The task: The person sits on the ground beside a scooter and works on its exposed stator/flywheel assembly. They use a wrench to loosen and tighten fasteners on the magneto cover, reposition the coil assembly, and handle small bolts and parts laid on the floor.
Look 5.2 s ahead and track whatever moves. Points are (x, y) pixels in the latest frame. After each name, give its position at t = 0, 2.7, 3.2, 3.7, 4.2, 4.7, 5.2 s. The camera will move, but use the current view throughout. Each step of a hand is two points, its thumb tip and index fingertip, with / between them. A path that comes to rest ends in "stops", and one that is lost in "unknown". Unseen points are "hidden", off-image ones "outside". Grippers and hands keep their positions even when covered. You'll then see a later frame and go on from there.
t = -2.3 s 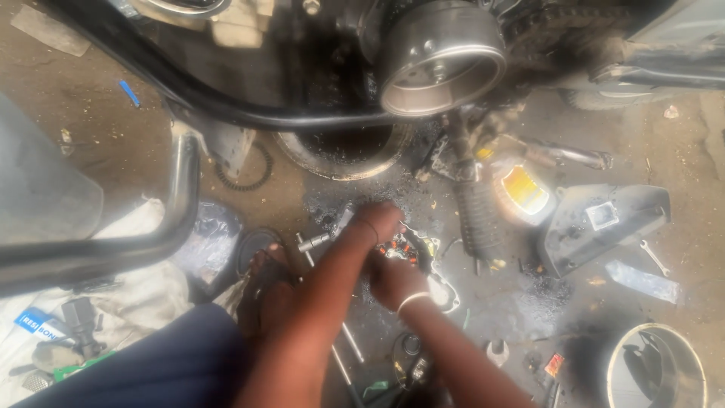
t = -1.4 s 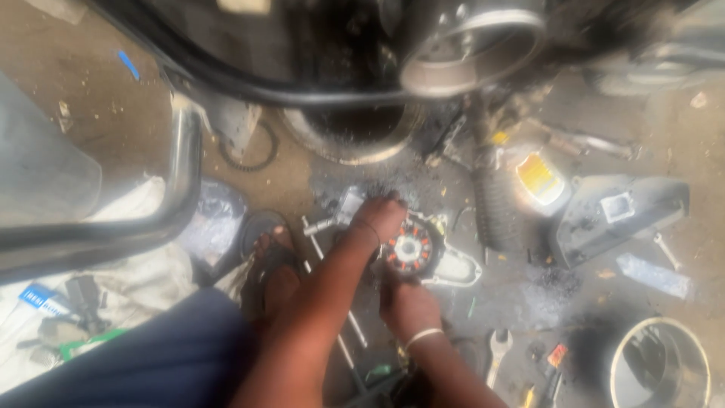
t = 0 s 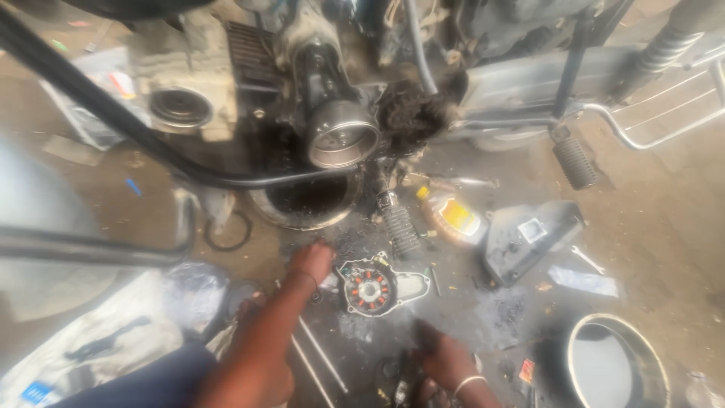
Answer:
silver magneto cover with copper stator coils: (377, 288) (377, 288) (387, 275) (385, 270) (448, 293) (428, 302) (427, 301)
flat metal file: (424, 333) (413, 328) (424, 341) (436, 355) (449, 371) (558, 369) (487, 371)
reddish-brown rag: hidden hidden hidden hidden (479, 351) (407, 313) (406, 301)
left hand: (327, 257)/(329, 254) outside/(362, 352) (444, 292)/(443, 283) (416, 282)/(420, 271) (473, 317)/(461, 299) (382, 280)/(391, 276) (372, 275)/(378, 272)
right hand: (416, 349)/(417, 324) (424, 350)/(420, 347) (393, 373)/(397, 370) (402, 383)/(408, 376) outside/(421, 399) outside/(554, 386) outside/(520, 398)

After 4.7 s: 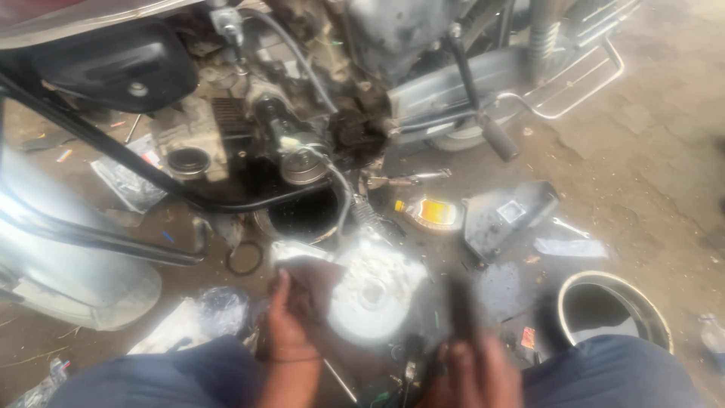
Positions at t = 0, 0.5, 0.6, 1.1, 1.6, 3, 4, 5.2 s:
silver magneto cover with copper stator coils: (365, 289) (365, 287) (362, 286) (354, 292) (362, 288) (357, 343) (336, 332) (368, 335)
flat metal file: (462, 312) (411, 327) (399, 321) (449, 313) (445, 304) (431, 281) stops
reddish-brown rag: (313, 289) (325, 286) (321, 288) (347, 340) (381, 318) hidden hidden hidden
left hand: (286, 270)/(299, 268) (294, 272)/(303, 271) (292, 275)/(303, 273) (358, 328)/(342, 314) (374, 307)/(360, 301) (369, 401)/(370, 398) (333, 360)/(335, 361) (328, 350)/(353, 351)
right hand: (464, 338)/(457, 324) (426, 358)/(434, 340) (413, 351)/(422, 339) (446, 331)/(439, 341) (440, 322)/(437, 328) (392, 369)/(390, 368) (322, 381)/(322, 358) (390, 365)/(385, 364)

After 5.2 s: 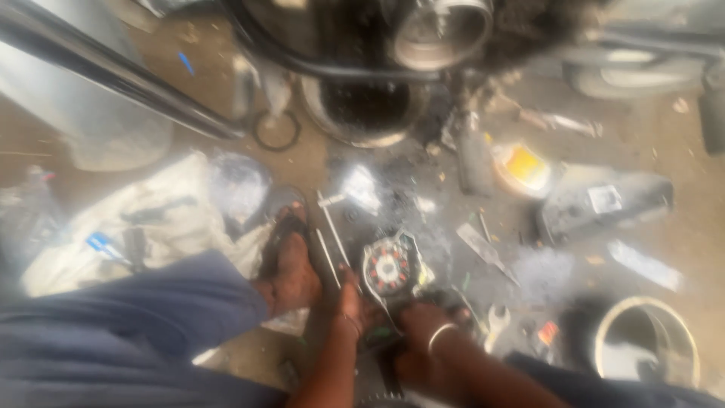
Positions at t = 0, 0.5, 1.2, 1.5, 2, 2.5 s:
silver magneto cover with copper stator coils: (391, 272) (402, 267) (380, 234) (381, 233) (390, 225) (389, 226)
left hand: (339, 265)/(363, 273) (381, 258)/(385, 268) (371, 249)/(343, 247) (371, 247)/(361, 246) (380, 234)/(372, 232) (378, 236)/(362, 233)
right hand: (403, 323)/(398, 316) (401, 317)/(397, 300) (413, 261)/(401, 245) (409, 280)/(400, 276) (412, 263)/(404, 252) (435, 210)/(434, 201)

